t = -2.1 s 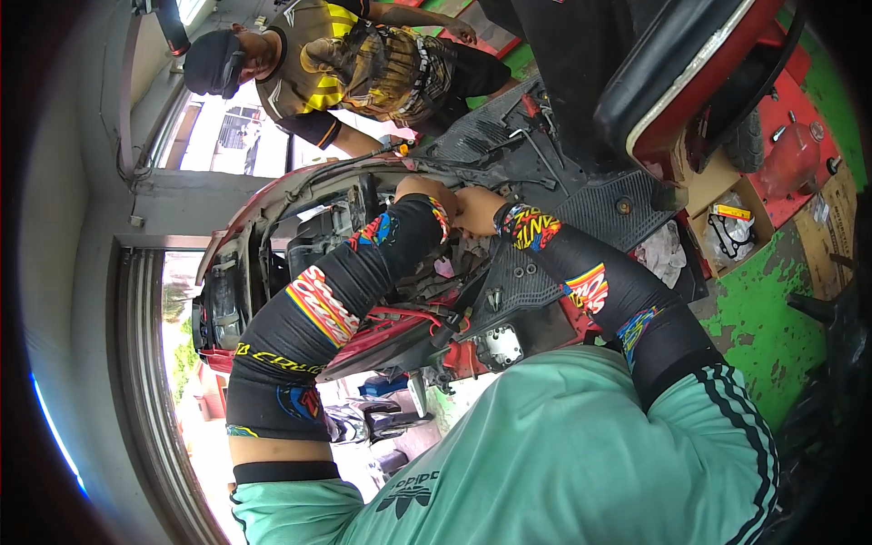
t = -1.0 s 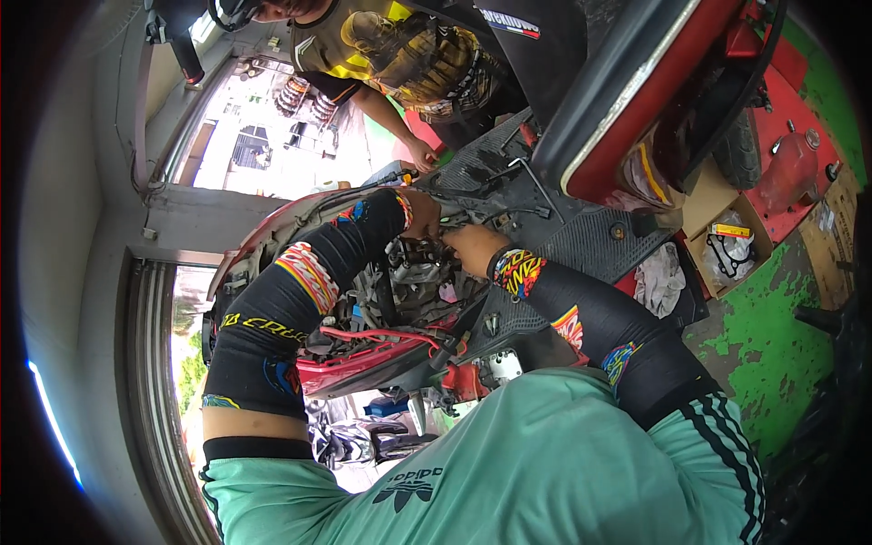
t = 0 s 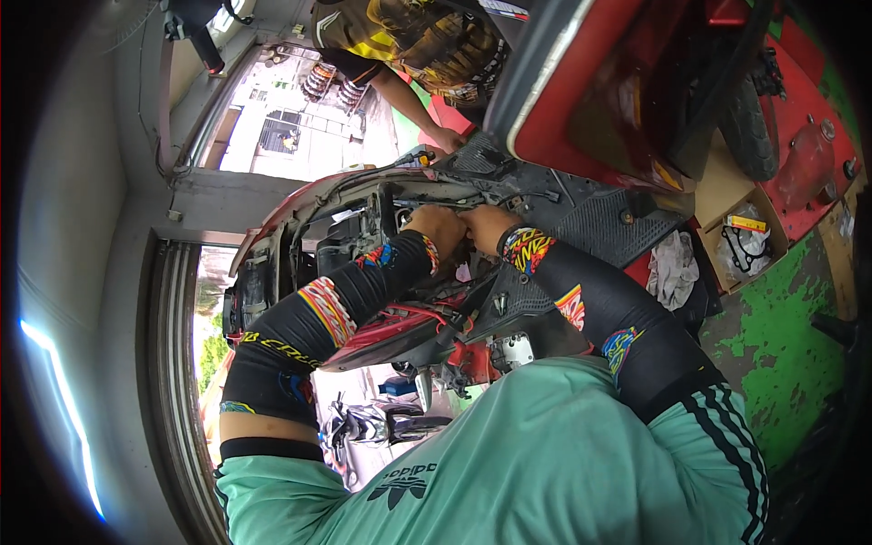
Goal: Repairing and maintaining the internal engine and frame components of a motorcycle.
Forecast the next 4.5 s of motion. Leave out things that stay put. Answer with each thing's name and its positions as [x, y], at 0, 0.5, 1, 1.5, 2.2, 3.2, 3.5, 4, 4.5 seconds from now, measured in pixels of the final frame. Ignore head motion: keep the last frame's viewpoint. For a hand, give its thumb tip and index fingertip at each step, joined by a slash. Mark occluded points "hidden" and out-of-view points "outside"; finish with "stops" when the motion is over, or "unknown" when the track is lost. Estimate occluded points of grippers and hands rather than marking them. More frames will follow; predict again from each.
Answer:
left hand: [446, 239]/[442, 236] [433, 231]/[433, 227] [430, 227]/[428, 222] [431, 225]/[432, 218] [428, 222]/[431, 215] [434, 218]/[437, 210] [449, 195]/[447, 188] [552, 221]/[550, 187] [588, 230]/[583, 191]
right hand: [473, 232]/[461, 226] [475, 234]/[464, 226] [473, 229]/[464, 227] [468, 226]/[462, 225] [466, 224]/[460, 222] [475, 233]/[466, 225] [471, 215]/[477, 205] [586, 224]/[588, 215] [607, 235]/[594, 213]

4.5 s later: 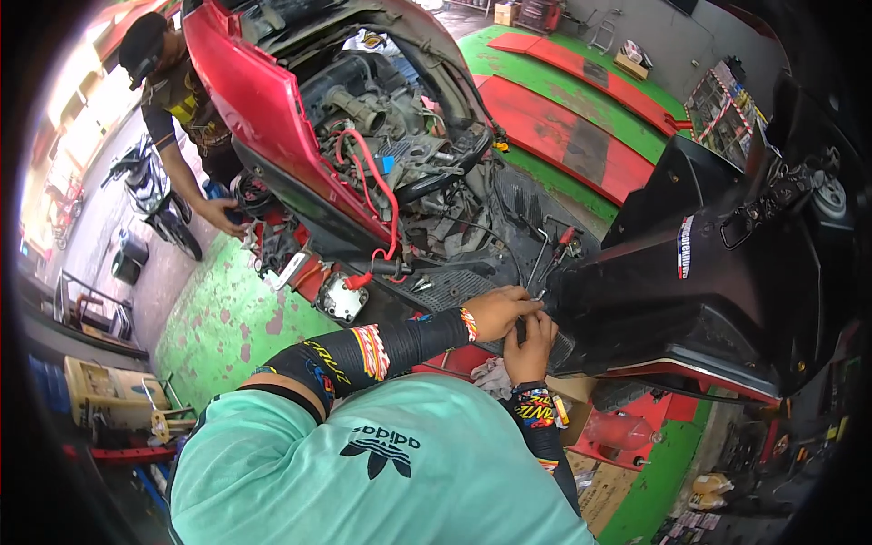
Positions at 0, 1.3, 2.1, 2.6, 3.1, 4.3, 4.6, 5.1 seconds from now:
left hand: [514, 316]/[541, 300] [285, 243]/[290, 227] [315, 273]/[309, 236] [312, 264]/[302, 228] stops
right hand: [514, 328]/[524, 311] [535, 328]/[544, 314] [502, 312]/[512, 295] [470, 212]/[461, 217] [457, 208]/[453, 217] stops

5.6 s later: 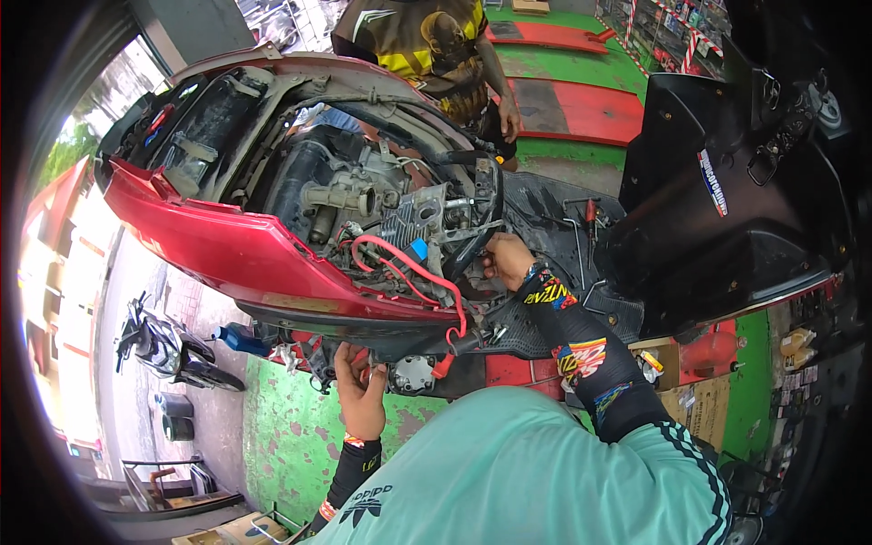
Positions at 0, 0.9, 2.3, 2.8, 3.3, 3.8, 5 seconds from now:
right hand: [481, 239]/[479, 246] [488, 242]/[487, 246] [464, 215]/[469, 214] [465, 217]/[470, 216] [466, 217]/[473, 215] [467, 216]/[473, 213] [565, 235]/[559, 232]

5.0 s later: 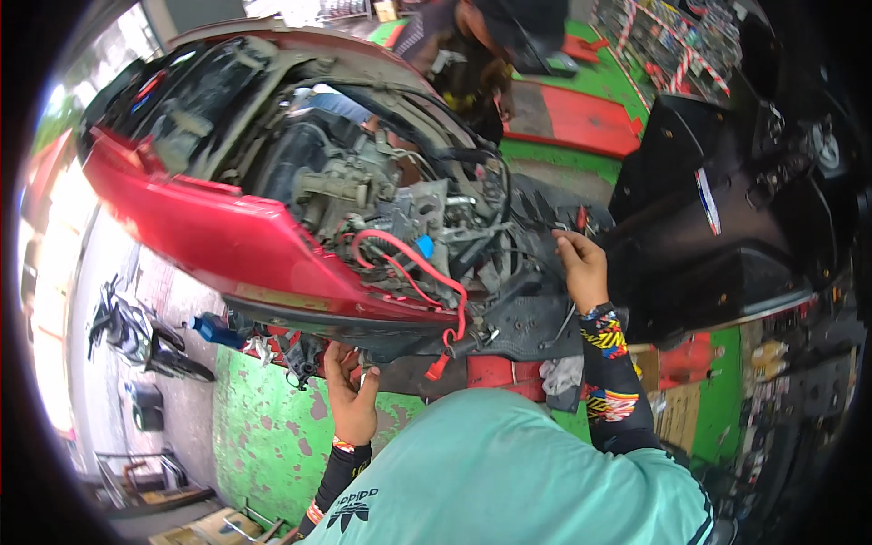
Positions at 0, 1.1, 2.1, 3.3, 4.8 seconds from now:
gray metal cylinder head cover: [396, 376] [396, 376] [396, 376] [396, 376] [517, 228]
left hand: [374, 373]/[342, 339] [345, 365]/[311, 339] [338, 409]/[322, 387] [356, 371]/[324, 346] [368, 373]/[355, 347]
right hand: [561, 240]/[554, 237] [568, 393]/[571, 380] [587, 356]/[584, 341] [605, 157]/[570, 171] [537, 231]/[531, 215]

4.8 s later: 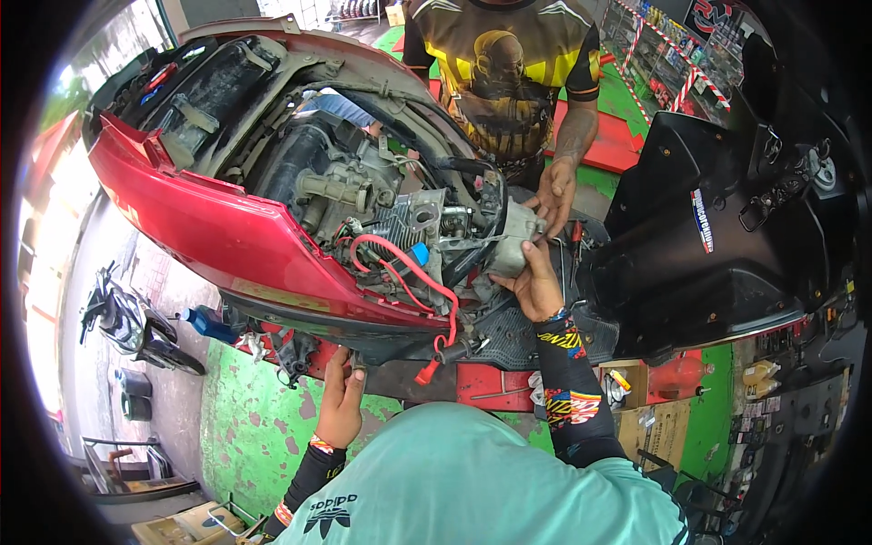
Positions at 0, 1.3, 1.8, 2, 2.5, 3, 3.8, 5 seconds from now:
gray metal cylinder head cover: [512, 240] [463, 221] [469, 216] [471, 220] [467, 217] [459, 217] [451, 219] [476, 235]
left hand: [359, 375]/[347, 349] [366, 377]/[353, 351] [363, 382]/[351, 354] [361, 383]/[353, 361] [353, 403]/[350, 390] [360, 413]/[362, 403] [365, 412]/[364, 364] [433, 241]/[453, 210]
right hand: [531, 243]/[526, 227] [483, 229]/[486, 221] [486, 231]/[486, 222] [485, 238]/[487, 221] [480, 245]/[478, 237] [476, 239]/[483, 227] [458, 233]/[474, 219] [461, 250]/[483, 228]

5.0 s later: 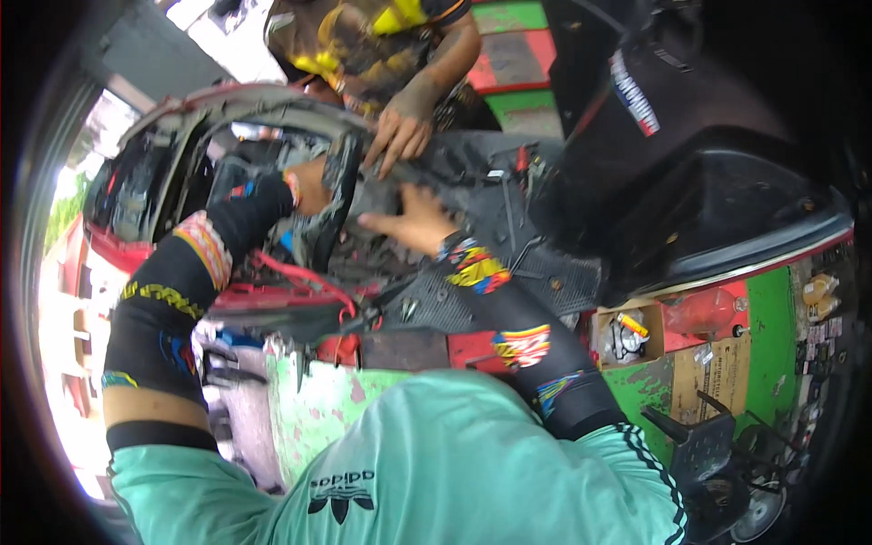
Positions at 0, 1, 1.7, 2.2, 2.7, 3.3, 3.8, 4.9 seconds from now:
left hand: [343, 218]/[357, 182] [340, 217]/[359, 181] [342, 198]/[356, 178] [339, 195]/[358, 176] [343, 207]/[359, 175] [348, 225]/[370, 177] [349, 205]/[378, 171] [349, 199]/[367, 181]
right hand: [367, 219]/[407, 188] [386, 185]/[397, 177] [369, 180]/[376, 173] [368, 185]/[371, 174] [364, 177]/[373, 165] stops

